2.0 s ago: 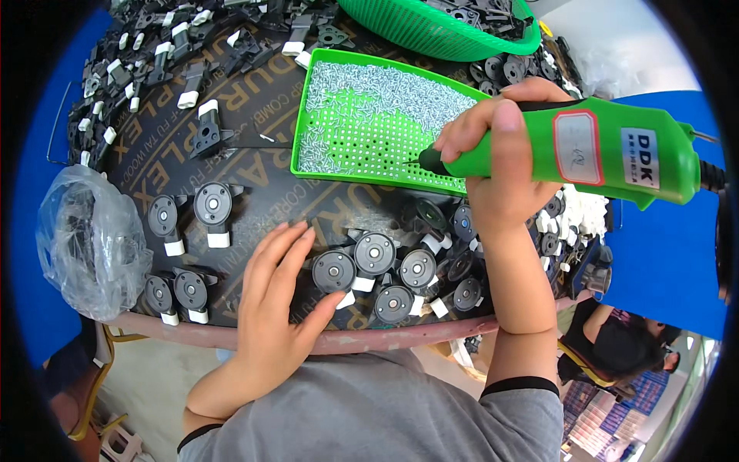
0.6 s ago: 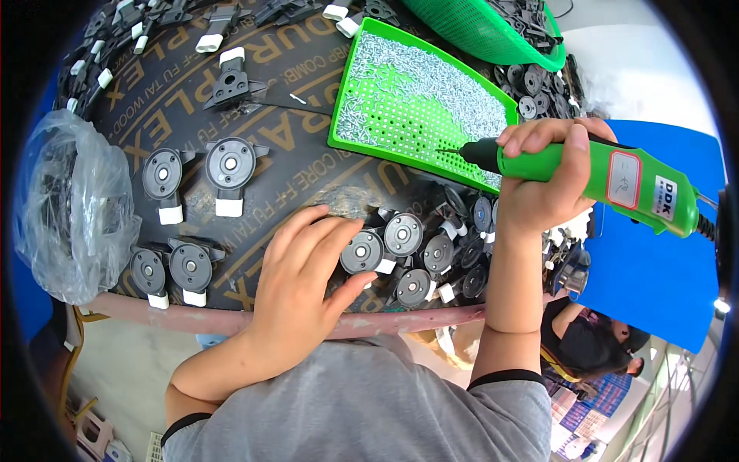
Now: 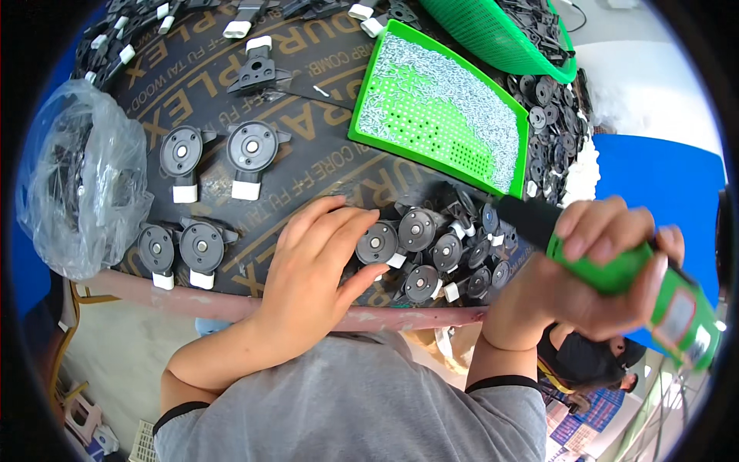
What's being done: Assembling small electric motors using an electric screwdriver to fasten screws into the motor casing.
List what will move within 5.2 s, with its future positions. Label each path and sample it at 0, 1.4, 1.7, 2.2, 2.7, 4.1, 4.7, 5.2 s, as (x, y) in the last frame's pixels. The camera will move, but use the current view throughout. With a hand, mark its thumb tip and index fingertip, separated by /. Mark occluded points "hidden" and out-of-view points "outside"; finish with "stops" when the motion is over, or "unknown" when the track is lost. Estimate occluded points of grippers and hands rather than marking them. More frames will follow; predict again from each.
green electric screwdriver: (612, 273) (532, 372) (520, 356) (574, 325) (595, 174) (533, 370) (599, 185) (592, 187)
round black motor with white plug: (252, 147) (252, 147) (252, 147) (252, 147) (252, 147) (252, 147) (317, 200) (346, 226)
left hand: (372, 268)/(373, 214) (369, 269)/(371, 211) (372, 270)/(373, 214) (378, 273)/(371, 216) (377, 275)/(368, 212) (383, 275)/(383, 216) (313, 243)/(316, 191) (343, 256)/(344, 200)
right hand: (659, 274)/(670, 221) (551, 416)/(597, 351) (506, 374)/(554, 301) (610, 362)/(633, 296) (583, 132)/(583, 122) (538, 387)/(573, 328) (583, 146)/(584, 128) (576, 151)/(583, 125)

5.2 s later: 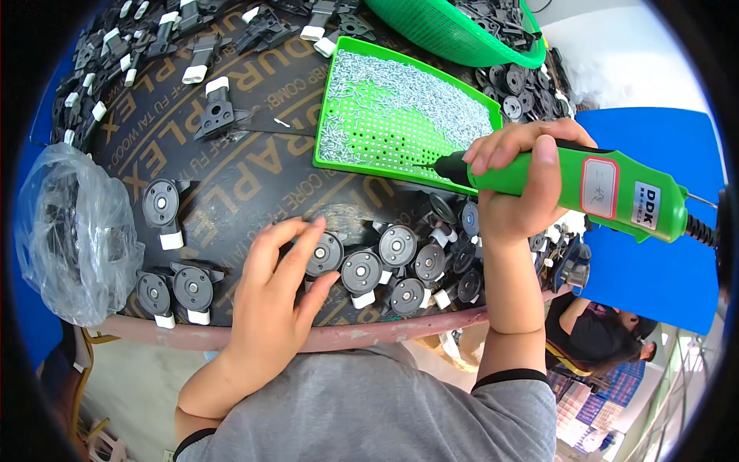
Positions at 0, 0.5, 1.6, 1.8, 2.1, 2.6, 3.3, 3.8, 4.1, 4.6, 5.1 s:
green electric screwdriver: (568, 179) (469, 374) (558, 163) (558, 162) (555, 168) (419, 377) (426, 342) (554, 149) (553, 149) (506, 374) (444, 374)
left hand: (327, 279)/(318, 226) (330, 275)/(325, 224) (341, 281)/(314, 211) (339, 280)/(315, 213) (337, 281)/(313, 217) (332, 273)/(312, 221) (331, 271)/(310, 222) (335, 273)/(306, 212) (335, 271)/(309, 212) (337, 270)/(316, 213) (331, 274)/(321, 215)
right hand: (546, 143)/(551, 114) (478, 431)/(525, 359) (549, 125)/(543, 98) (547, 128)/(544, 99) (547, 131)/(544, 100) (452, 439)/(484, 356) (385, 370)/(400, 300) (538, 102)/(534, 86) (539, 104)/(535, 87) (560, 447)/(593, 374) (461, 409)/(486, 334)

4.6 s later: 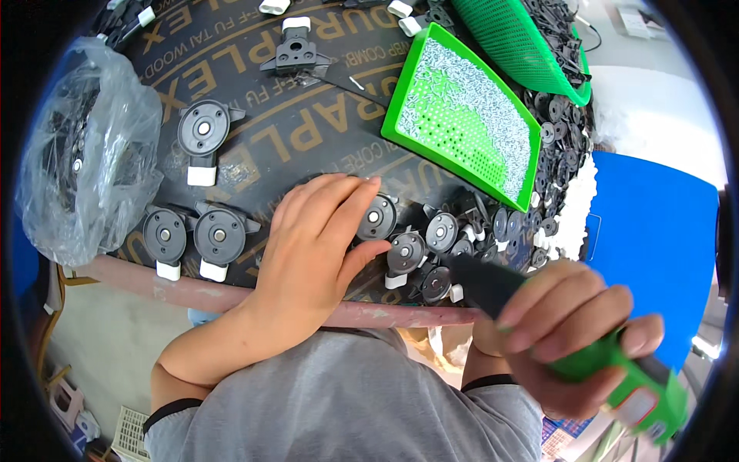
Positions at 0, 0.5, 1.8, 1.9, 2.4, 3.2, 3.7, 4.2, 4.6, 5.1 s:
green electric screwdriver: (577, 346) (541, 343) (531, 351) (530, 334) (623, 235) (621, 243) (521, 385) (516, 406) (635, 293) (602, 188)
round black motor with white plug: (219, 236) (219, 236) (219, 236) (219, 236) (263, 239) (332, 245) stops
left hand: (375, 246)/(372, 184) (366, 250)/(380, 187) (372, 247)/(377, 191) (369, 247)/(370, 191) (230, 273)/(245, 206) (346, 276)/(341, 221) (350, 267)/(354, 217) (350, 267)/(351, 218) (351, 280)/(348, 224) (347, 276)/(342, 208)
right hand: (610, 403)/(643, 338) (549, 374)/(584, 307) (512, 391)/(549, 332) (512, 364)/(549, 304) (650, 214)/(644, 185) (650, 241)/(654, 194) (523, 414)/(573, 338) (429, 443)/(484, 365) (659, 285)/(671, 251) (592, 148)/(597, 137)

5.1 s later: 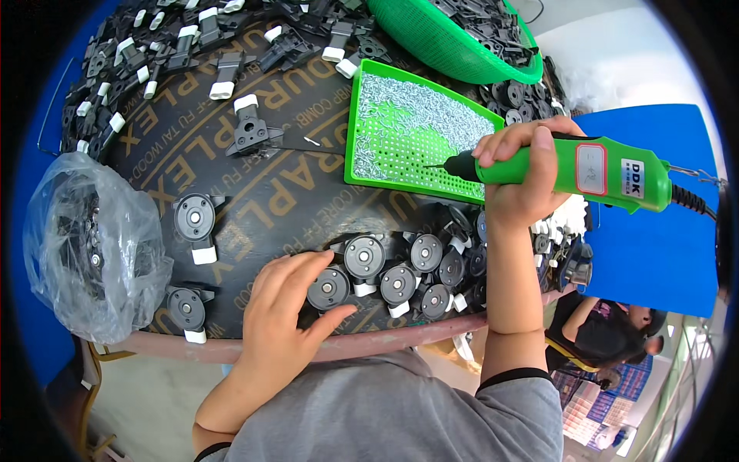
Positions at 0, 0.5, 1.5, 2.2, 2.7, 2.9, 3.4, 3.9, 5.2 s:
green electric screwdriver: (563, 165) (559, 349) (557, 355) (556, 163) (501, 409) (439, 424) (417, 427) (606, 251) (438, 413)
round black motor with white plug: (328, 288) (335, 284) (329, 285) (324, 283) (331, 277) (331, 277) (331, 276) (342, 272) (342, 272)
round black motor with white plug: (186, 308) (186, 308) (186, 308) (186, 308) (186, 308) (186, 308) (186, 308) hidden (306, 298)
left hand: (349, 311)/(327, 255) (348, 304)/(328, 253) (345, 306)/(321, 260) (342, 305)/(315, 250) (340, 299)/(329, 250) (341, 299)/(329, 250) (339, 301)/(326, 252) (256, 322)/(238, 273) (325, 316)/(308, 274)
right hand: (541, 129)/(546, 114) (626, 367)/(646, 315) (609, 367)/(616, 304) (539, 124)/(538, 118) (537, 455)/(563, 409) (451, 450)/(469, 406) (406, 443)/(428, 397) (651, 240)/(657, 186) (481, 447)/(505, 410)

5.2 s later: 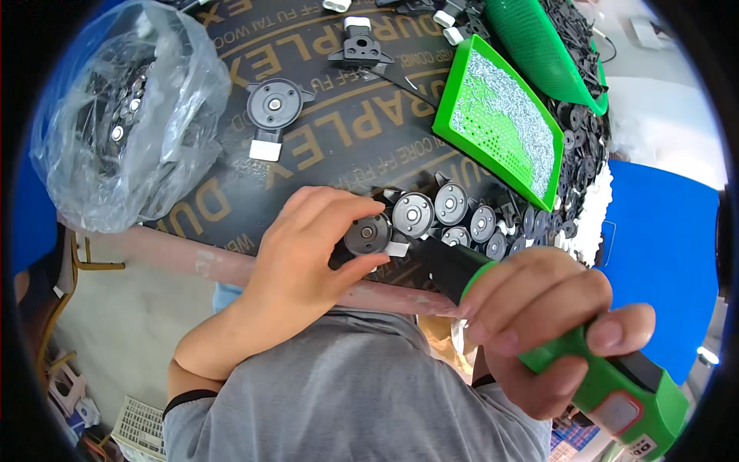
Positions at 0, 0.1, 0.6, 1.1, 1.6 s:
green electric screwdriver: (559, 349) (555, 348) (546, 336) (555, 325) (636, 195)
right hand: (588, 386)/(634, 327) (552, 379)/(606, 322) (549, 374)/(598, 310) (503, 366)/(553, 296) (645, 168)/(649, 153)

